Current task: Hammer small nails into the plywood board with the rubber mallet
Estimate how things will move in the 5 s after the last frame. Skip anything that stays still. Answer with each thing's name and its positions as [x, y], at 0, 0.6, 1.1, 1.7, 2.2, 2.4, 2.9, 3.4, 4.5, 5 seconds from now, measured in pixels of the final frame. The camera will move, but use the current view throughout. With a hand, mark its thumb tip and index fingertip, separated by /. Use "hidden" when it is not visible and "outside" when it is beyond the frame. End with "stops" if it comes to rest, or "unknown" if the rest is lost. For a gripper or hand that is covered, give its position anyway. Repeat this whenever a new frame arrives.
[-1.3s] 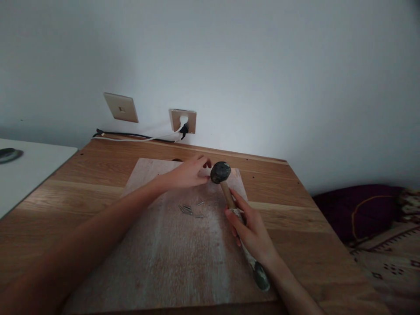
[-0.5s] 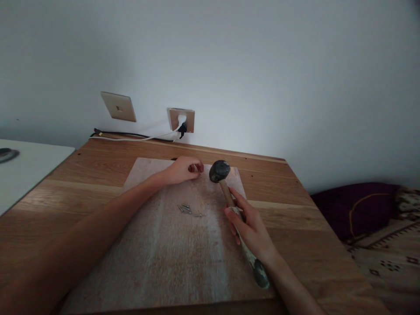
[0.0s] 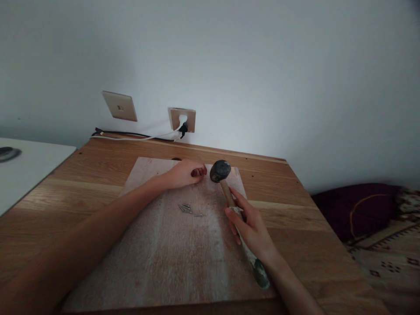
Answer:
rubber mallet: [234, 212] [225, 207] [230, 207] [233, 207] [232, 206] [229, 206] [214, 207] [213, 208] [219, 204] [219, 204]
left hand: [200, 178]/[203, 179] [201, 178]/[207, 169] [195, 190]/[196, 185] [195, 179]/[198, 181] [193, 177]/[196, 178] [192, 177]/[198, 172] [189, 177]/[200, 168] [190, 179]/[198, 169] [186, 171]/[188, 171] [182, 175]/[184, 175]
right hand: [225, 207]/[226, 189] [216, 205]/[218, 186] [224, 203]/[225, 184] [227, 201]/[229, 183] [226, 201]/[228, 183] [220, 201]/[221, 182] [203, 204]/[207, 186] [203, 205]/[205, 187] [211, 201]/[215, 182] [211, 201]/[215, 183]

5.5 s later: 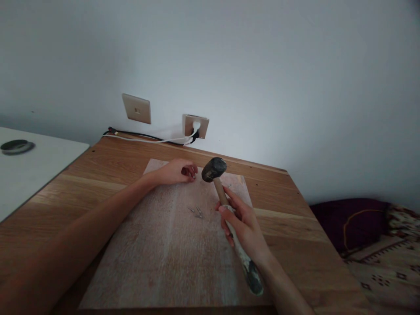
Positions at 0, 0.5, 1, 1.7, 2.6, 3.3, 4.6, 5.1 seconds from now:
rubber mallet: [228, 212] [214, 212] [224, 209] [222, 210] [208, 209] [204, 211] [225, 205] [217, 205]
left hand: [193, 180]/[195, 176] [193, 182]/[199, 172] [194, 212]/[196, 207] [186, 172]/[189, 174] [185, 181]/[188, 175] [185, 181]/[194, 173] [181, 179]/[184, 178] [178, 177]/[179, 178]
right hand: [216, 206]/[216, 186] [203, 208]/[207, 189] [218, 203]/[220, 185] [215, 204]/[219, 185] [199, 205]/[201, 185] [194, 208]/[196, 188] [221, 197]/[225, 182] [212, 199]/[216, 181]

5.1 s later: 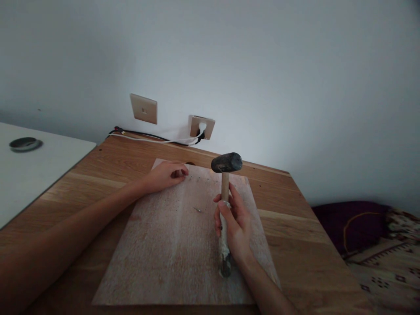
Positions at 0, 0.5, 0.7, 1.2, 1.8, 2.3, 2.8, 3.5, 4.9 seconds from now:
rubber mallet: [224, 205] [208, 207] [202, 208] [221, 203] [216, 204] [212, 206] [193, 204] [218, 239] [213, 230]
left hand: [184, 177]/[185, 178] [180, 178]/[187, 167] [181, 176]/[186, 167] [198, 212]/[200, 215] [174, 174]/[173, 175] [174, 176]/[175, 177] [174, 176]/[177, 171] stops

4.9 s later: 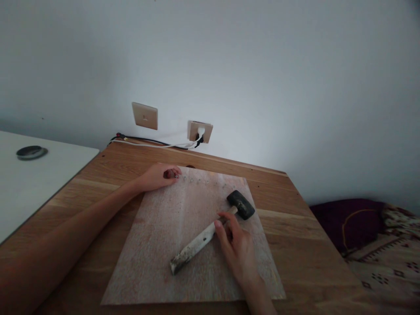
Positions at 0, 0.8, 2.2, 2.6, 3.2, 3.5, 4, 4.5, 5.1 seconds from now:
plywood board: [196, 225] [196, 225] [196, 225] [196, 225] [196, 224] [199, 223] [218, 223] [241, 223] [264, 225]
left hand: [176, 180]/[179, 177] [177, 179]/[179, 177] [179, 180]/[179, 177] [166, 156]/[169, 162] [167, 166]/[170, 166] stops
right hand: [216, 223]/[215, 217] [218, 221]/[215, 219] [218, 221]/[215, 219] [215, 236]/[209, 230] [93, 311]/[109, 263] [95, 312]/[113, 267] [134, 296]/[139, 255] [180, 282]/[173, 249] [215, 272]/[205, 245]

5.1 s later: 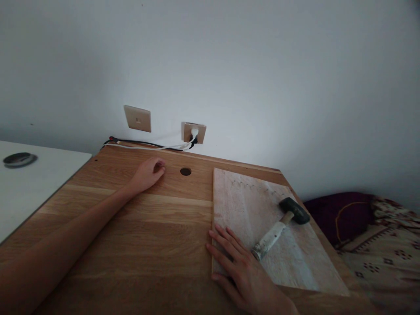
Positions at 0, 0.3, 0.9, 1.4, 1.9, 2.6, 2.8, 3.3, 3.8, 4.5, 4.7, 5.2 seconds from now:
plywood board: [262, 223] [268, 223] [270, 224] [259, 223] [234, 222] [199, 225] [200, 226] [195, 229] stops
left hand: [163, 169]/[164, 167] [163, 169]/[163, 168] [162, 170]/[163, 168] [163, 170]/[163, 169] [168, 168]/[167, 168] [170, 164]/[168, 167] [173, 169]/[172, 170] [176, 179]/[175, 174] [175, 182]/[176, 176] [188, 178]/[184, 178] stops
right hand: [216, 274]/[205, 247] [224, 273]/[213, 247] [230, 275]/[218, 250] [222, 285]/[205, 258] outside/[169, 268] outside/[107, 282] outside/[100, 291] [229, 181]/[226, 175] [224, 181]/[220, 175] [223, 177]/[218, 172] stops

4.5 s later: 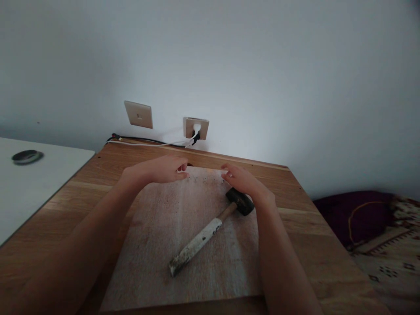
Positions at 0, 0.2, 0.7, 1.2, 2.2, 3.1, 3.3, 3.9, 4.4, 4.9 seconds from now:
left hand: [187, 175]/[183, 175] [187, 176]/[182, 176] [189, 176]/[185, 176] [188, 174]/[185, 173] [177, 177]/[181, 178] [184, 177]/[180, 178] [184, 177]/[181, 178] [178, 178]/[179, 180] [174, 177]/[175, 180] [172, 175]/[173, 178]
right hand: [224, 174]/[219, 169] [223, 173]/[219, 168] [223, 172]/[219, 166] [219, 176]/[217, 168] [222, 179]/[217, 169] [216, 180]/[214, 180] [216, 179]/[213, 181] [217, 179]/[213, 182] [208, 179]/[207, 181] [206, 178]/[205, 181]

